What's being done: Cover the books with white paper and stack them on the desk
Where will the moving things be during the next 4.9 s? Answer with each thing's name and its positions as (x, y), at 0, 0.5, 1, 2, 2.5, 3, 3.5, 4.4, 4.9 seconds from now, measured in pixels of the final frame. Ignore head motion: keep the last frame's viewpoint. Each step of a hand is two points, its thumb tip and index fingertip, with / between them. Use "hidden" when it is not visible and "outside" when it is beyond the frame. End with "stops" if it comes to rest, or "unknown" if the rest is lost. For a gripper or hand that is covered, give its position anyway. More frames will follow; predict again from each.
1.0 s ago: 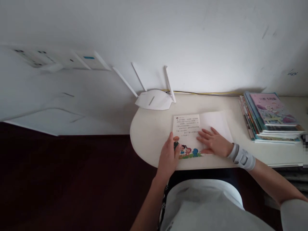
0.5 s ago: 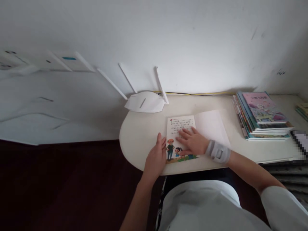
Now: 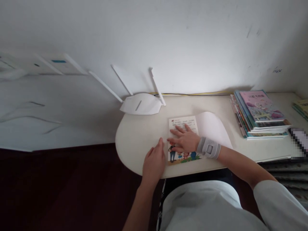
peach picture book with house illustration: (198, 138) (198, 138) (196, 141) (199, 139) (200, 139) (200, 139) (201, 138) (201, 138) (204, 137)
left hand: (162, 151)/(162, 139) (162, 153)/(168, 145) (165, 152)/(169, 144) (166, 152)/(169, 145) (166, 151)/(170, 144) (166, 152)/(171, 145) (168, 153)/(172, 142) (169, 149)/(171, 139) (170, 150)/(172, 139)
right hand: (171, 151)/(167, 140) (194, 135)/(192, 126) (199, 138)/(196, 129) (200, 138)/(197, 129) (200, 140)/(198, 131) (196, 139)/(195, 130) (169, 140)/(170, 127) (203, 134)/(202, 125) (207, 133)/(206, 124)

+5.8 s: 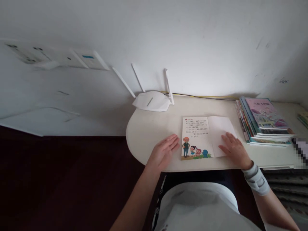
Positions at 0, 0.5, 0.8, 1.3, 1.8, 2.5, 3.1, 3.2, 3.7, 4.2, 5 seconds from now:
peach picture book with house illustration: (210, 137) (210, 135) (214, 134) (231, 133) (221, 132) (222, 133) (219, 136) (218, 136) (216, 136) (216, 137) (217, 134)
clear plastic book cover: (207, 138) (208, 137) (212, 136) (201, 133) (196, 133) (196, 133) (191, 135) (191, 135) (189, 135) (189, 135) (187, 134)
left hand: (174, 140)/(177, 137) (175, 139)/(179, 136) (186, 134)/(189, 135) (227, 157)/(224, 141) (211, 154)/(207, 139) (210, 154)/(208, 140) (205, 156)/(204, 143) (201, 153)/(197, 139) (197, 150)/(192, 137) (199, 153)/(198, 140) (199, 155)/(193, 140)
right hand: (222, 145)/(223, 136) (248, 130)/(239, 122) (236, 133)/(232, 124) (244, 134)/(236, 130) (209, 139)/(206, 131) (229, 132)/(231, 128) (195, 136)/(194, 122) (195, 139)/(195, 124) (201, 135)/(195, 129) (199, 149)/(195, 137) (203, 155)/(200, 142)

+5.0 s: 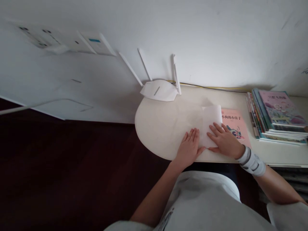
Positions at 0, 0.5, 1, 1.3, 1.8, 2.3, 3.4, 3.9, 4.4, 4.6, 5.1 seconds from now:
peach picture book with house illustration: (224, 128) (223, 128) (222, 128) (222, 129) (221, 129) (219, 128) (219, 129) (215, 130) (217, 137) (222, 137) (220, 130)
clear plastic book cover: (193, 126) (194, 126) (194, 127) (194, 127) (194, 127) (194, 127) (194, 127) (186, 125) (217, 137) (222, 137) (220, 129)
left hand: (204, 147)/(199, 131) (204, 148)/(200, 132) (211, 150)/(212, 136) (219, 146)/(222, 137) (213, 145)/(216, 136) (209, 146)/(211, 137) (177, 137)/(173, 123) (181, 135)/(178, 122) (228, 132)/(221, 113) (228, 137)/(222, 119) (204, 118)/(198, 110)
right hand: (208, 148)/(207, 134) (210, 140)/(207, 124) (211, 115)/(212, 106) (212, 115)/(212, 106) (211, 116)/(211, 107) (207, 122)/(207, 109) (208, 153)/(210, 135) (208, 151)/(205, 137) (232, 147)/(230, 133) (243, 143)/(252, 131) (244, 131)/(246, 123)

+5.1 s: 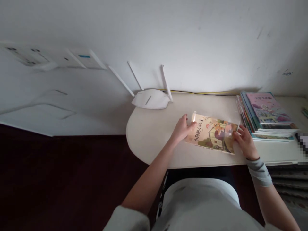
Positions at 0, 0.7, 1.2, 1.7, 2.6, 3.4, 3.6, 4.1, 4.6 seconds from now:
peach picture book with house illustration: (213, 133) (211, 132) (209, 139) (206, 132) (188, 118) (204, 134) (203, 134) stops
clear plastic book cover: (213, 132) (210, 129) (210, 137) (209, 131) (195, 116) (203, 132) stops
left hand: (196, 123)/(189, 116) (197, 119)/(197, 121) (181, 117)/(177, 110) (199, 135)/(199, 131) (178, 122)/(184, 117) (179, 131)/(178, 127) (180, 126)/(180, 125) (183, 125)/(179, 111) (188, 118)/(186, 122)
right hand: (235, 133)/(237, 124) (226, 120)/(230, 103) (217, 128)/(218, 126) (219, 130)/(218, 118) (215, 128)/(212, 120) (220, 118)/(220, 118) (222, 118)/(224, 114) (226, 122)/(224, 118) unknown

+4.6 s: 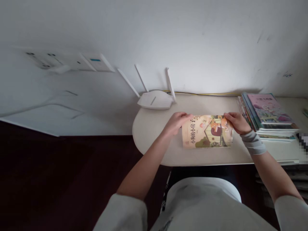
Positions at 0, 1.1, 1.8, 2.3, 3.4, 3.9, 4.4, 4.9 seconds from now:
peach picture book with house illustration: (206, 131) (207, 135) (202, 140) (200, 128) (201, 130) stops
clear plastic book cover: (206, 131) (207, 135) (202, 140) (200, 128) (201, 130) stops
left hand: (191, 117)/(189, 122) (198, 127)/(195, 119) (200, 142)/(199, 139) (181, 122)/(194, 118) (194, 118)/(184, 112) (205, 129)/(198, 114) (200, 124)/(194, 114) (197, 131)/(199, 128)

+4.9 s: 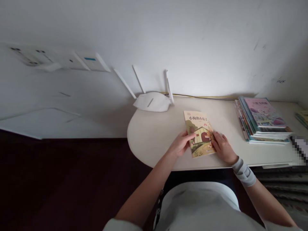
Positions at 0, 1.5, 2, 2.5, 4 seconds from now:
peach picture book with house illustration: (200, 133) (266, 111) stops
clear plastic book cover: (200, 133) (266, 111) stops
clear plastic book cover: hidden hidden hidden (302, 92) (193, 137)
left hand: (197, 134)/(198, 131) (184, 148)/(185, 142) (184, 148)/(185, 142) (183, 149)/(185, 143) (170, 149)/(161, 141)
right hand: (212, 141)/(211, 133) (291, 111)/(287, 111) (280, 117)/(282, 114) (294, 105)/(297, 107) (199, 178)/(196, 151)

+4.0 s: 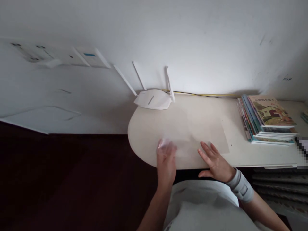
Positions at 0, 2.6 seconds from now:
left hand: (170, 147)/(161, 139) (203, 151)/(203, 141)

